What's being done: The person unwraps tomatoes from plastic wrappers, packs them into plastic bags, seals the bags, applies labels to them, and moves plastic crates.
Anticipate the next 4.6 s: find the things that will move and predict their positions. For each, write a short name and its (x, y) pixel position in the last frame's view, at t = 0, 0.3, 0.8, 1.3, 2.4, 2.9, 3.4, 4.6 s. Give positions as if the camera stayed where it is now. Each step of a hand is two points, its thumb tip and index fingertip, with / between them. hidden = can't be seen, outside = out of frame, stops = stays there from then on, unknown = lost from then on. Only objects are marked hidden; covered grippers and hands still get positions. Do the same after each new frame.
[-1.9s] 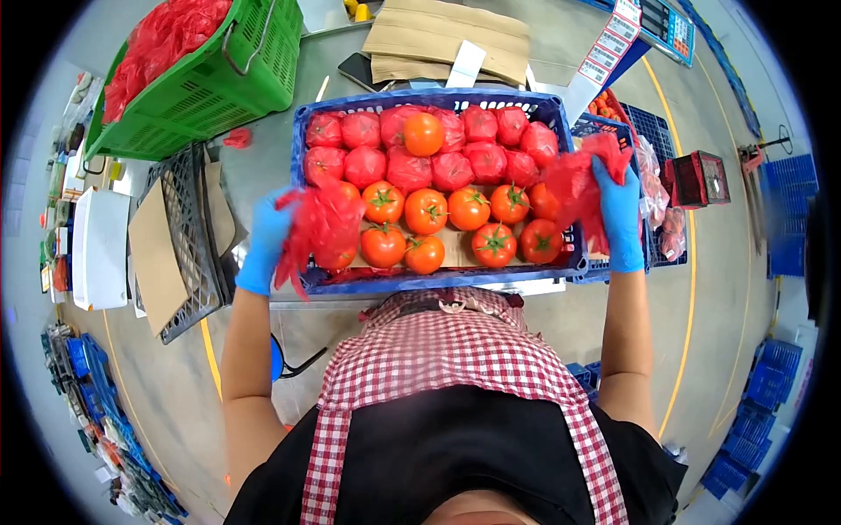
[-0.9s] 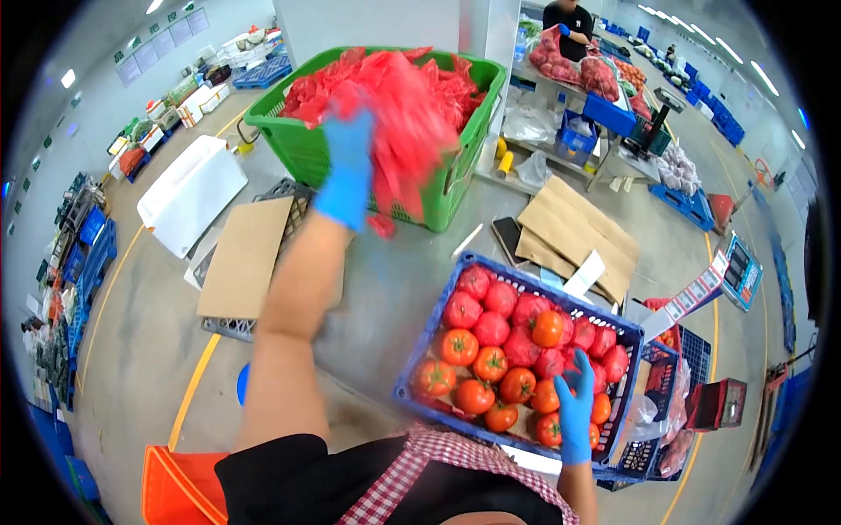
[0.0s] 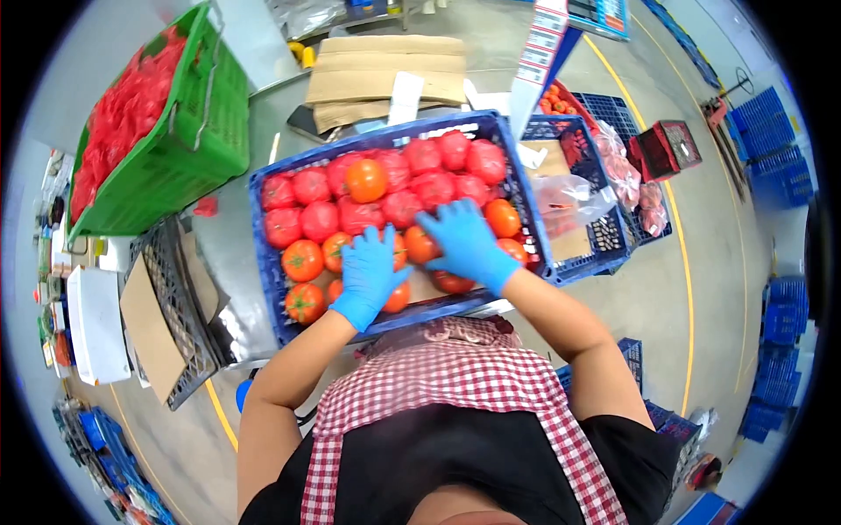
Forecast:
clear plastic bag of tomatoes: (568, 205) (568, 205) (568, 205) (568, 205) (586, 179) (598, 172) (589, 183) (587, 180)
tomato: (420, 243) (427, 241) (430, 225) (600, 218) (560, 193) hidden hidden hidden
tomato: (471, 230) (476, 230) (485, 231) (615, 247) hidden hidden hidden hidden
tomato: (393, 251) (393, 247) (384, 247) (503, 195) (579, 185) (584, 187) (555, 192) hidden
tomato: (452, 280) (452, 280) (452, 280) (452, 280) hidden hidden hidden (447, 253)
tomato: (511, 252) (511, 252) (511, 252) (511, 252) (511, 252) (511, 252) (511, 252) (501, 267)
left hand: (406, 273)/(387, 229) (421, 269)/(395, 226) (410, 262)/(401, 230) (530, 164)/(521, 152) (595, 164)/(591, 170) (587, 165)/(580, 174) (580, 157)/(570, 157) (470, 263)/(445, 237)
right hand: (432, 261)/(424, 220) (449, 258)/(435, 217) (459, 223)/(428, 210) (622, 206)/(601, 210) (566, 188)/(561, 187) (601, 176)/(583, 176) (560, 194)/(569, 184) (502, 270)/(488, 260)

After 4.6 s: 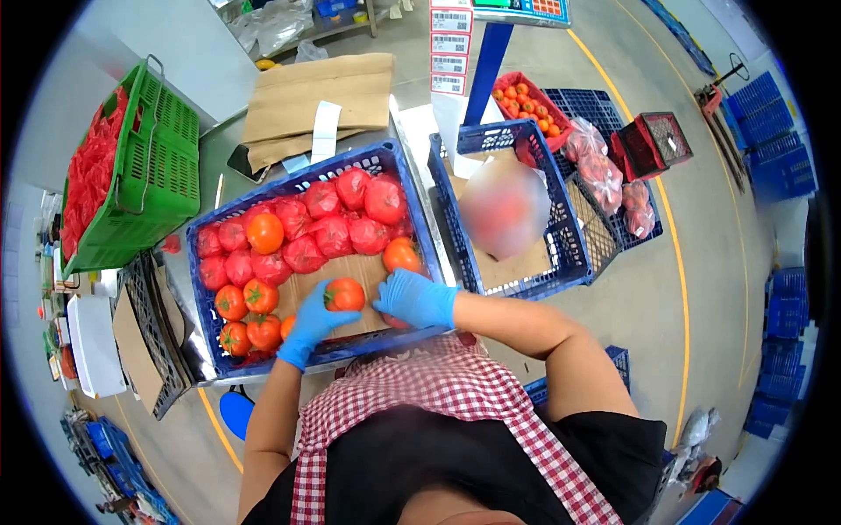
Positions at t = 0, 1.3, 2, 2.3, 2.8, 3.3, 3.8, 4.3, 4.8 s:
clear plastic bag of tomatoes: (505, 207) (523, 199) (529, 206) (519, 219) (511, 217) (515, 211) (516, 231) (514, 228) (506, 231)
tomato: (344, 297) (554, 204) (523, 221) hidden hidden hidden hidden hidden hidden
tomato: (396, 312) (586, 214) (541, 215) hidden hidden hidden hidden hidden hidden
left hand: (354, 312)/(340, 283) (539, 186)/(538, 168) (529, 189)/(529, 179) (531, 193)/(536, 180) (507, 191)/(503, 193) (519, 182)/(519, 189) (515, 216)/(510, 207) (502, 165)/(498, 156) (308, 249)/(307, 238)
right hand: (398, 314)/(383, 304) (601, 211)/(573, 199) (560, 203)/(532, 207) (519, 235)/(533, 226) (551, 214)/(575, 198) (558, 221)/(557, 216) (542, 246)/(539, 241) (552, 248)/(547, 245) (554, 224)/(549, 225)

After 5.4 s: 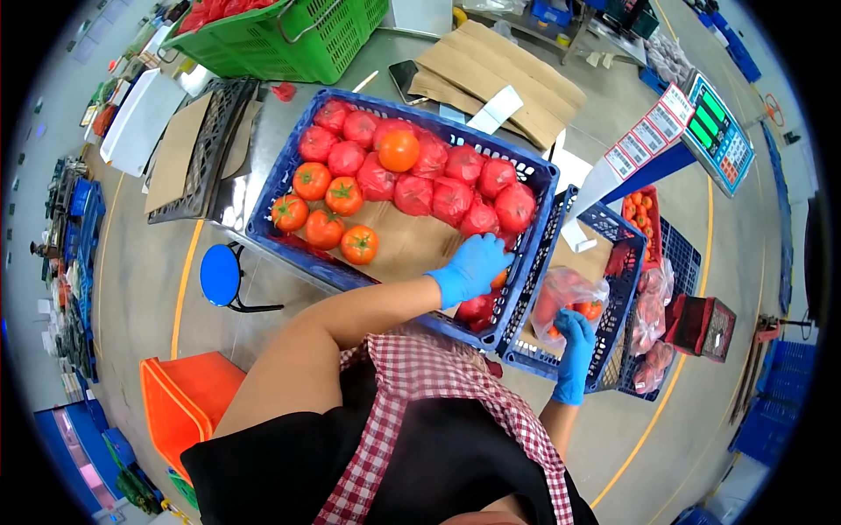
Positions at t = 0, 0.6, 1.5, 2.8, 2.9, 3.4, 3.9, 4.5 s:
clear plastic bag of tomatoes: (569, 304) (569, 307) (581, 304) (593, 312) (591, 310) (595, 312) (587, 310) (592, 298)
tomato: (398, 150) (398, 147) (435, 237) stops
left hand: (493, 272)/(506, 253) (409, 162)/(407, 125) (365, 257)/(376, 224) (614, 303)/(609, 300) (608, 294)/(603, 290) (606, 295)/(606, 261) (605, 285)/(599, 291) (610, 303)/(609, 309)
right hand: (572, 319)/(565, 313) (571, 315)/(565, 308) (561, 313)/(556, 305) (564, 311)/(577, 305) (568, 308)/(578, 303) (589, 345)/(596, 344) (577, 339)/(572, 327) (606, 308)/(605, 300)

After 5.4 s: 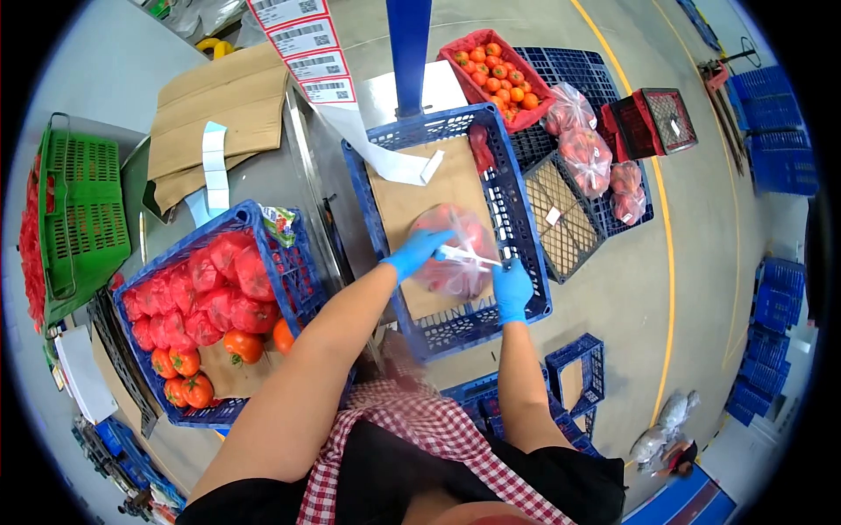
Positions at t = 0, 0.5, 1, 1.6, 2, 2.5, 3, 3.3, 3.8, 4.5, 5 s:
clear plastic bag of tomatoes: (452, 251) (451, 251) (444, 250) (441, 254) (449, 253) (439, 261) stops
barcode label: (328, 92) (328, 92) (328, 92) (328, 92) (328, 92) (328, 92) (338, 128) (320, 151) (378, 134) (425, 221) (435, 224)
strip of barcode labels: (323, 79) (323, 79) (323, 79) (323, 79) (323, 79) (323, 79) (323, 86) (295, 107) (313, 94) (300, 105) (300, 105)
left hand: (453, 230)/(453, 247) (453, 243)/(451, 255) (479, 253)/(481, 249) (482, 265)/(478, 265) (460, 278)/(455, 276) (379, 139)/(354, 108) (332, 157)/(336, 142) (307, 198)/(312, 173) (315, 194)/(320, 179) (293, 206)/(288, 202) (290, 208)/(288, 208)
right hand: (499, 263)/(506, 267) (498, 258)/(491, 258) (489, 262)/(480, 250) (482, 252)/(490, 249) (492, 250)/(491, 249) (501, 248)/(507, 215) (336, 159)/(318, 138) (306, 195)/(286, 179) (359, 137)/(352, 145) (420, 228)/(420, 219) (475, 257)/(486, 251)

